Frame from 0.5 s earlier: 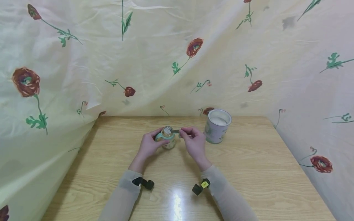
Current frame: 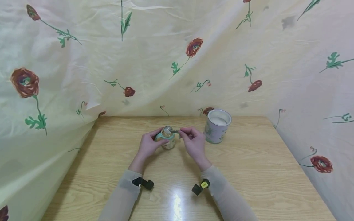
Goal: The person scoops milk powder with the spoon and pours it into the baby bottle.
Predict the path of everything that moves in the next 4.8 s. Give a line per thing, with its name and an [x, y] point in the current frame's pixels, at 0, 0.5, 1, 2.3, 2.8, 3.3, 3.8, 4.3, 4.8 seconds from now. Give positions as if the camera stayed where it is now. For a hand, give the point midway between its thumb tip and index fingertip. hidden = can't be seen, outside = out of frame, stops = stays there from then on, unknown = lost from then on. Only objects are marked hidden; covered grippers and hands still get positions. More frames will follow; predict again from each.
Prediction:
metal measuring spoon: [174, 131] [174, 132] [174, 132] [174, 132] [174, 132] [174, 132] [174, 132] [175, 131] [180, 126]
right hand: [185, 131] [185, 133] [184, 134] [185, 134] [186, 133] [185, 133] [185, 132] [187, 131] [197, 127]

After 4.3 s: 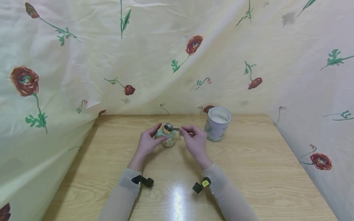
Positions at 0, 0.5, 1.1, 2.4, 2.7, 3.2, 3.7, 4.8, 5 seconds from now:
metal measuring spoon: [175, 129] [180, 124] [202, 120] [224, 115] [221, 117] [218, 117] [217, 117] [219, 119] [220, 119]
left hand: [170, 129] [168, 123] [181, 116] [220, 119] stops
right hand: [187, 129] [196, 125] [220, 121] [232, 116] [229, 117] [222, 119] [221, 119] [227, 115] [232, 115]

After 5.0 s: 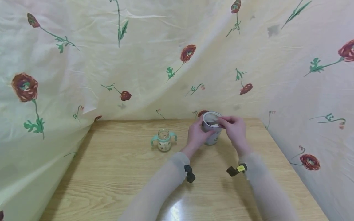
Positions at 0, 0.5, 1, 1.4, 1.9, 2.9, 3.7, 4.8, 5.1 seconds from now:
left hand: [215, 122] [217, 122] [219, 122] [218, 122] [217, 122] [217, 122] [217, 122] [203, 120] [193, 120]
right hand: [225, 119] [233, 123] [233, 124] [235, 124] [234, 125] [235, 125] [237, 125] [235, 122] [230, 121]

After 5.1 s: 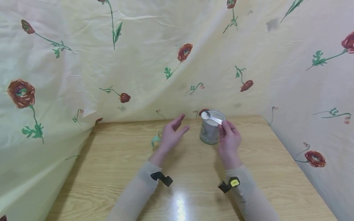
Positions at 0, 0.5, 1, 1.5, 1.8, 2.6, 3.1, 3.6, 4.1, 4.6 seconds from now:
metal measuring spoon: [212, 118] [202, 120] [190, 122] [175, 126] [173, 129] [169, 134] stops
left hand: [192, 120] [177, 124] [166, 130] [168, 135] [168, 136] stops
right hand: [230, 120] [221, 121] [207, 123] [193, 126] [189, 129] [181, 134] stops

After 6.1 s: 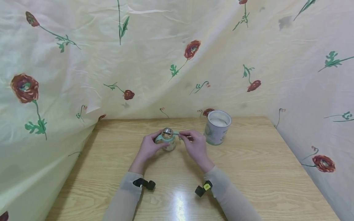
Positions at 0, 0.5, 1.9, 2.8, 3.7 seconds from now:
metal measuring spoon: [173, 134] [174, 132] [218, 116] [221, 123] [223, 121]
right hand: [185, 134] [188, 132] [235, 116] [230, 118] [233, 115]

